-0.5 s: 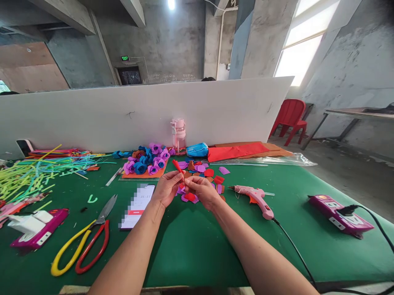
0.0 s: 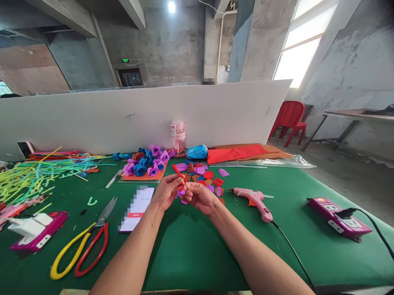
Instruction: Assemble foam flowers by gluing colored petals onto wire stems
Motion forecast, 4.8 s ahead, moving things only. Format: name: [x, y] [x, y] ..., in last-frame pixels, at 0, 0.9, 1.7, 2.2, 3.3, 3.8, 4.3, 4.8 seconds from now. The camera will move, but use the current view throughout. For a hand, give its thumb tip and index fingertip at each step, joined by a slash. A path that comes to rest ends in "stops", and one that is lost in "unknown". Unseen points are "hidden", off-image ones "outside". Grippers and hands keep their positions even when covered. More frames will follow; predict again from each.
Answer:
red flower bud on stem: [178, 172] [180, 173] [175, 165] [190, 170] [197, 173] [195, 168] [196, 170] [178, 174]
left hand: [184, 179]/[183, 179] [184, 177]/[180, 181] [179, 174]/[180, 177] [192, 180]/[192, 184] [193, 181]/[193, 182] [193, 181]/[192, 185] [194, 182]/[194, 185] [179, 177]/[179, 175]
right hand: [186, 186]/[186, 190] [181, 185]/[177, 190] [187, 179]/[184, 183] [191, 176]/[189, 179] [192, 178]/[191, 178] [192, 177]/[192, 179] [192, 176]/[192, 181] [199, 170]/[196, 173]

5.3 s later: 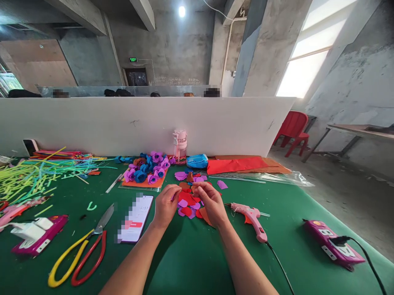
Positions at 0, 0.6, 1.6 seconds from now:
red flower bud on stem: [179, 190] [178, 190] [196, 211]
left hand: [179, 191]/[183, 191] [180, 190]/[180, 190] [202, 233]/[198, 233]
right hand: [198, 188]/[194, 183] [210, 182]/[206, 185] [197, 224]/[193, 222]

